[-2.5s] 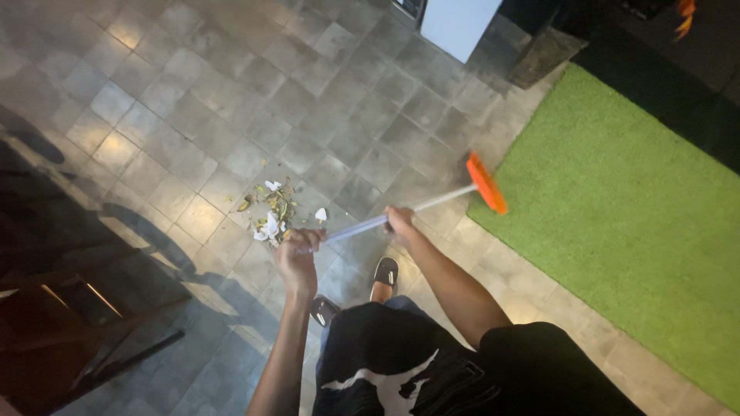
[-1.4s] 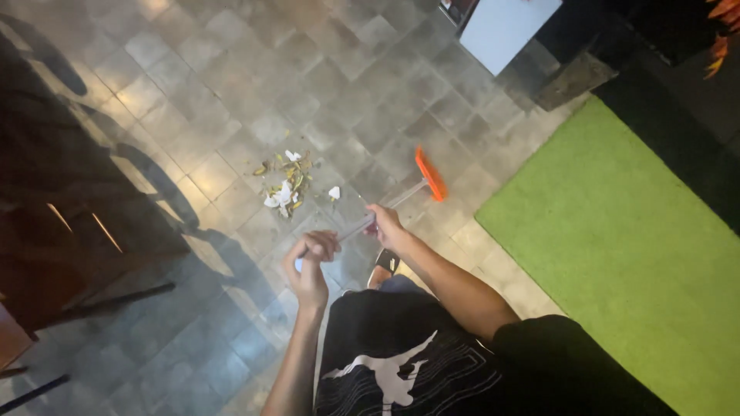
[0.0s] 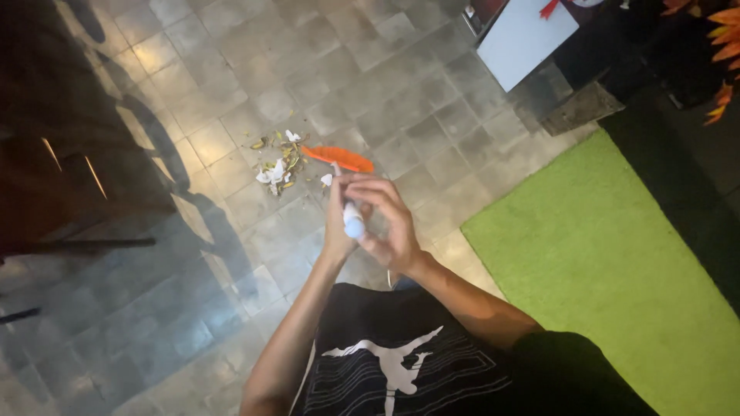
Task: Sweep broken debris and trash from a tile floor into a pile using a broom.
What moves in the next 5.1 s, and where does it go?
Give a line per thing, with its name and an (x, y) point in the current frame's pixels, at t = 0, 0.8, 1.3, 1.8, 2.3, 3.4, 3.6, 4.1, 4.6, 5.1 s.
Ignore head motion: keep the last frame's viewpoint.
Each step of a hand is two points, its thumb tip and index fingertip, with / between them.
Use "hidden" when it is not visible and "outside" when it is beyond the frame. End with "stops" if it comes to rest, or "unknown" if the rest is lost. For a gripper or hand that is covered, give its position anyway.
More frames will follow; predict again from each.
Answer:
broom with orange head and pale blue handle: (342, 185) (357, 168) (317, 263) (259, 340) (260, 225) outside outside outside outside outside
left hand: (369, 204)/(357, 182) (371, 188)/(344, 167) (340, 256)/(316, 245) (294, 309)/(271, 303) (300, 201)/(289, 195) (153, 390)/(124, 388) (151, 385)/(128, 385) (112, 394)/(95, 396) outside (85, 381)/(73, 382)
right hand: (361, 235)/(356, 187) (348, 154)/(365, 165) (302, 197)/(329, 203) (276, 282)/(280, 285) (276, 192)/(283, 192) (100, 387)/(105, 385) outside/(74, 412) outside outside outside

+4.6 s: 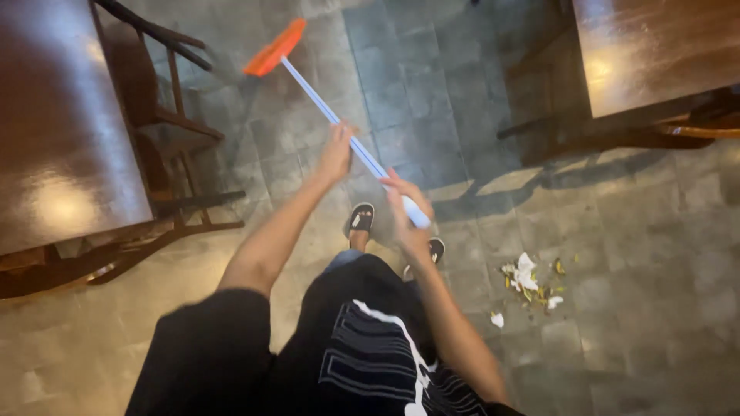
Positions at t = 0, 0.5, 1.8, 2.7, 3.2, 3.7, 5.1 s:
broom with orange head and pale blue handle: (338, 122) (447, 184) (620, 347) (652, 399) (487, 391) outside outside
left hand: (347, 146)/(355, 130) (459, 215)/(463, 207) (578, 340)/(595, 334) (612, 380)/(619, 374) (476, 370)/(478, 362) (461, 402)/(468, 395) outside
right hand: (393, 190)/(386, 185) (489, 268)/(484, 268) outside outside outside outside outside

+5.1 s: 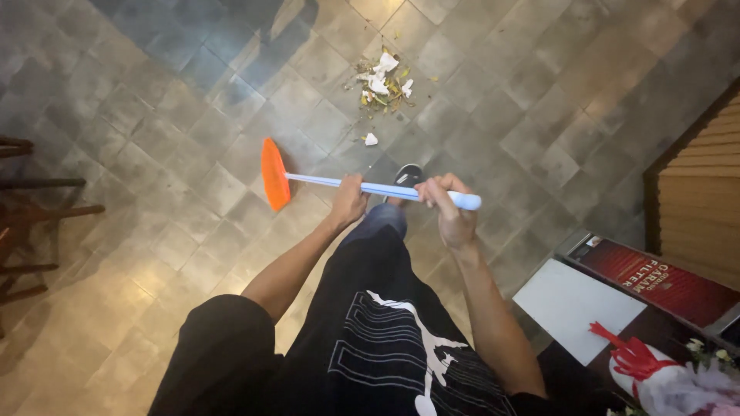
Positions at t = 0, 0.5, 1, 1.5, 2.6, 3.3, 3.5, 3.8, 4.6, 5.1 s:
broom with orange head and pale blue handle: (347, 185) (461, 114) (601, 20) (523, 86) (639, 78) outside (682, 6) (507, 48) outside outside
pile of crumpled tissues and leaf debris: (384, 83) (384, 83) outside (469, 30) (469, 30) (469, 30) (469, 30) (469, 30) outside outside
left hand: (369, 190)/(363, 186) (470, 141)/(469, 127) (603, 69)/(603, 53) (518, 118)/(513, 110) (605, 107)/(604, 95) (728, 27)/(729, 12) (690, 34)/(689, 18) (496, 78)/(496, 67) outside outside
right hand: (432, 183)/(435, 200) (570, 103)/(578, 126) outside (715, 40)/(722, 55) outside outside outside outside outside outside

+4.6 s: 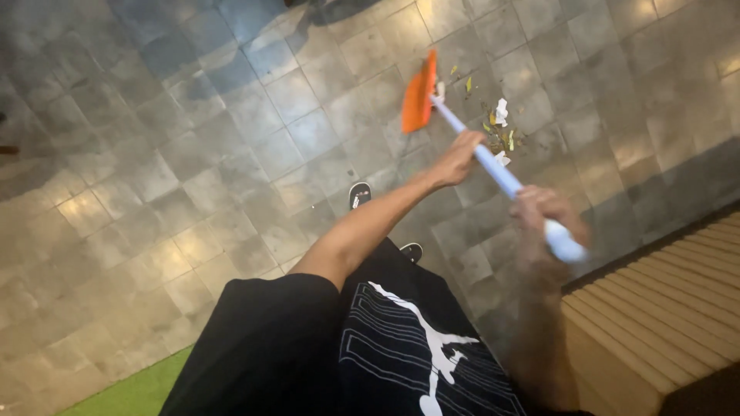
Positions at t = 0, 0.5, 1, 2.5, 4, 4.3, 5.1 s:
broom with orange head and pale blue handle: (468, 136) (376, 116) (375, 97) outside outside outside outside
left hand: (479, 157)/(486, 145) (401, 135)/(403, 122) (393, 115)/(397, 108) (565, 34)/(574, 22) outside outside outside
right hand: (527, 200)/(531, 213) (546, 161)/(533, 171) (450, 126)/(444, 139) outside/(687, 4) outside outside outside

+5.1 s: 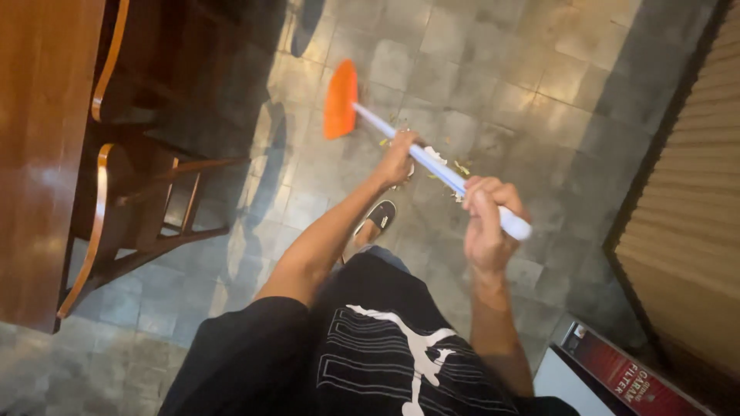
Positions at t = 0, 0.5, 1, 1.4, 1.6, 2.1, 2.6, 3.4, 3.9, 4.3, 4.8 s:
broom with orange head and pale blue handle: (405, 142) (415, 147) (450, 156) (470, 130) (443, 134) (359, 94) (346, 116) (330, 308) (344, 272) (372, 158) (393, 128)
pile of crumpled tissues and leaf debris: (437, 162) (437, 162) (472, 167) (467, 163) (428, 164) (428, 164) (428, 164) (428, 164) (428, 164) (439, 165) (487, 84)
left hand: (415, 153)/(423, 146) (419, 164)/(424, 150) (446, 163)/(454, 151) (462, 147)/(473, 135) (442, 156)/(451, 145) (404, 130)/(418, 118) (369, 71)/(355, 77) (309, 330)/(315, 315) (336, 250)/(329, 251) (328, 115)/(300, 115) outside
right hand: (482, 192)/(485, 207) (599, 202)/(597, 228) (491, 226)/(510, 243) (507, 243)/(521, 262) (553, 234)/(551, 254) (401, 100)/(426, 91) (333, 202)/(331, 200) (355, 285)/(354, 285) (357, 254)/(353, 250) (380, 140)/(375, 141) (392, 131)/(389, 129)

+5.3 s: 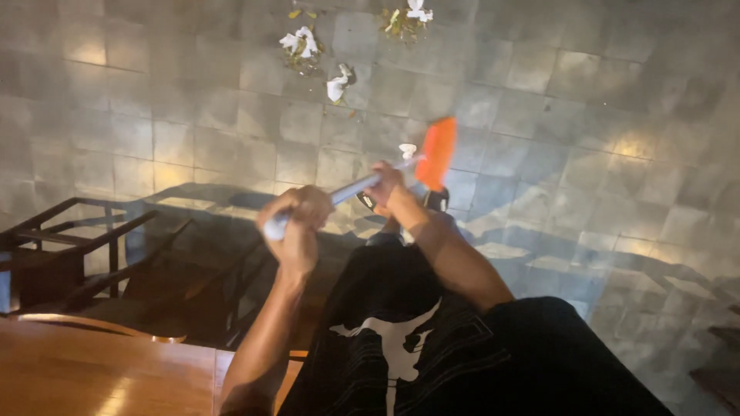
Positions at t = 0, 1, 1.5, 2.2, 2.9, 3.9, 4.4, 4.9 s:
broom with orange head and pale blue handle: (382, 176) (463, 118) (428, 29) (536, 11) outside outside outside outside
pile of crumpled tissues and leaf debris: (332, 49) (332, 49) outside (295, 32) stops
left hand: (308, 208)/(306, 224) (385, 140)/(387, 145) (558, 55)/(537, 76) outside/(485, 15) outside outside outside outside
right hand: (383, 164)/(381, 163) (456, 104)/(455, 109) (389, 45)/(390, 53) (502, 31)/(502, 38) outside outside outside outside

